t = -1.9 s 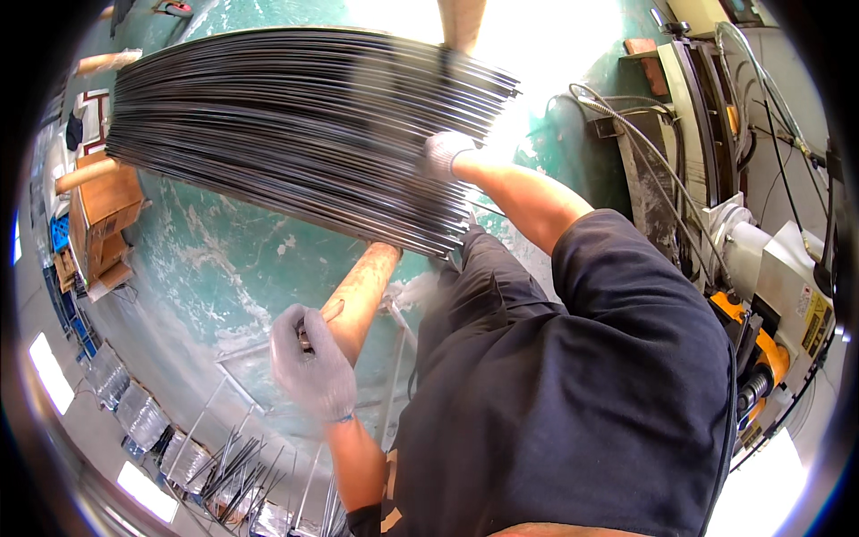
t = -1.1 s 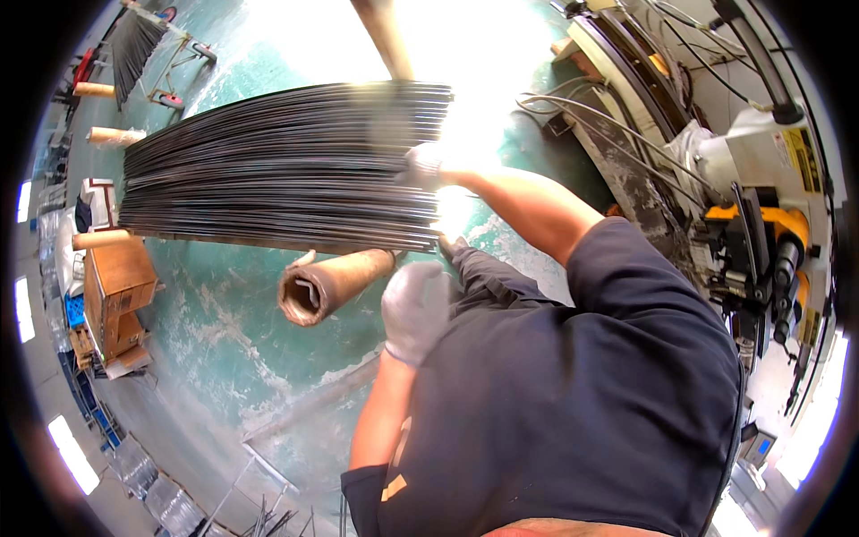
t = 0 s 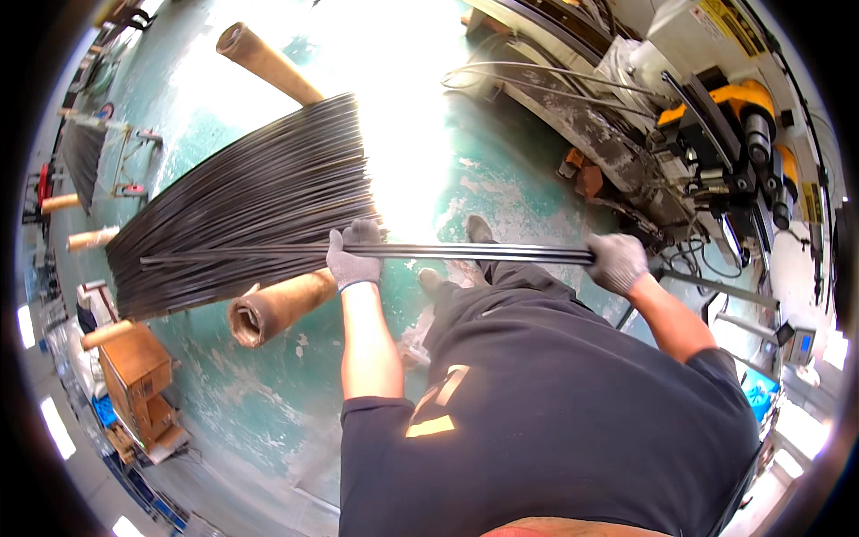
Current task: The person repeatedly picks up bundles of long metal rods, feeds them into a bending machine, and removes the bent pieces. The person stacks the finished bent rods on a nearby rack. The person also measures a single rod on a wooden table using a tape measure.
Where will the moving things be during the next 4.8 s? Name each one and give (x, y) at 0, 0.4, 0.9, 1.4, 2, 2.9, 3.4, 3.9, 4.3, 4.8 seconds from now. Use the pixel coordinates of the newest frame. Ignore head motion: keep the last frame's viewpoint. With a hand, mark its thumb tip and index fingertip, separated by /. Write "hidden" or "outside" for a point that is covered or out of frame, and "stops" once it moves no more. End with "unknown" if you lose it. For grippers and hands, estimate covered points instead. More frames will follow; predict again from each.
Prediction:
bundle of dark metal rods: (416, 251) (518, 231) (687, 179) (714, 167) (729, 160) (732, 169) (759, 165) (756, 133) (740, 80) (690, 41)
left hand: (336, 232)/(352, 230) (408, 189)/(412, 185) (595, 54)/(602, 53) outside (633, 26)/(636, 36) (656, 43)/(654, 47) (620, 15)/(629, 25) (625, 22)/(637, 37) outside outside
right hand: (589, 254)/(595, 251) (704, 272)/(706, 267) (698, 230)/(694, 225) (738, 230)/(737, 231) (748, 197)/(741, 191) (746, 198)/(734, 191) (733, 219)/(723, 213) (701, 203)/(692, 203) (657, 243)/(646, 250) (610, 252)/(606, 265)

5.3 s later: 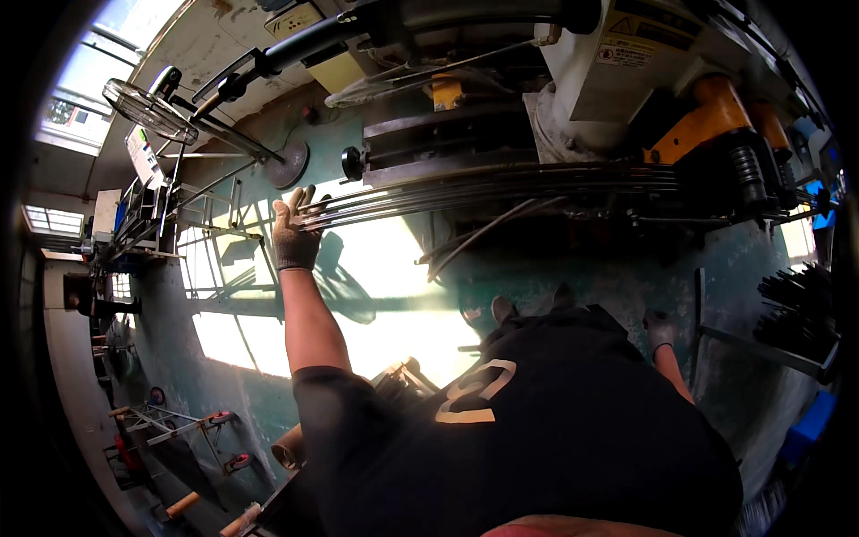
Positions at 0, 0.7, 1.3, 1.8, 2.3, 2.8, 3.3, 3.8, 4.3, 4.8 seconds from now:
bundle of dark metal rods: (642, 181) (668, 181) (713, 181) (713, 181) (713, 181) (743, 179) (757, 185) (745, 182) stops
left hand: (273, 201)/(303, 187) (271, 231)/(292, 218) (528, 268)/(526, 268) (509, 266)/(509, 264) (473, 217)/(479, 212) (542, 93)/(500, 65) unknown
right hand: (648, 313)/(650, 318) (636, 292)/(640, 295) (652, 272)/(652, 272) (656, 304)/(657, 308) (716, 237)/(714, 233) (762, 196)/(751, 186) (757, 169)/(752, 163) stops

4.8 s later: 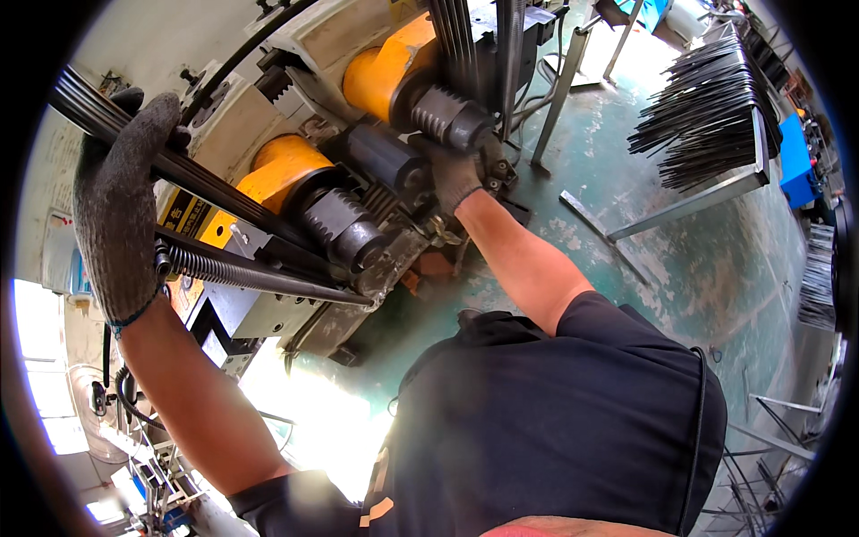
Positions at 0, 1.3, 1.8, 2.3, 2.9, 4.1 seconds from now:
bundle of dark metal rods: (384, 204) (386, 210) (398, 221) (396, 219) (417, 428) outside
left hand: (155, 115)/(154, 105) (105, 177)/(106, 160) unknown
right hand: (415, 139)/(418, 136) (427, 161)/(416, 165) (439, 167)/(425, 165) (438, 175)/(435, 163) (365, 308)/(366, 310) unknown

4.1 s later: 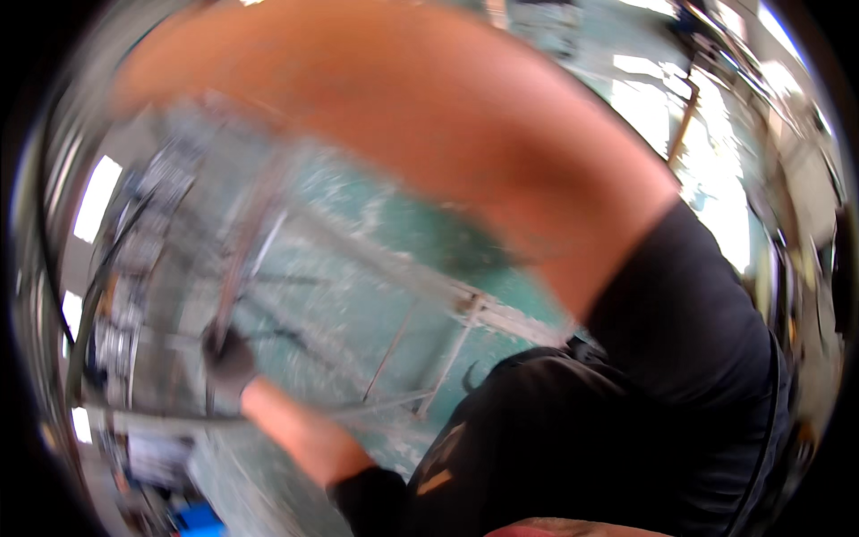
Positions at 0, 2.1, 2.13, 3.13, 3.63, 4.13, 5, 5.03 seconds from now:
bundle of dark metal rods: hidden hidden hidden (649, 221) (690, 266) (761, 359) (769, 452) (769, 453)
left hand: (207, 342)/(205, 328) (598, 111)/(592, 114) (598, 110)/(593, 114) (624, 170)/(629, 178) (694, 147)/(695, 149) (796, 252)/(799, 257) (808, 295)/(805, 308) (809, 296)/(805, 311)
right hand: (190, 128)/(193, 109) (640, 195)/(639, 202) (640, 193)/(640, 200) (695, 359)/(701, 365) (660, 486)/(658, 492) (708, 463)/(710, 456) (733, 527)/(730, 524) (733, 528)/(732, 525)

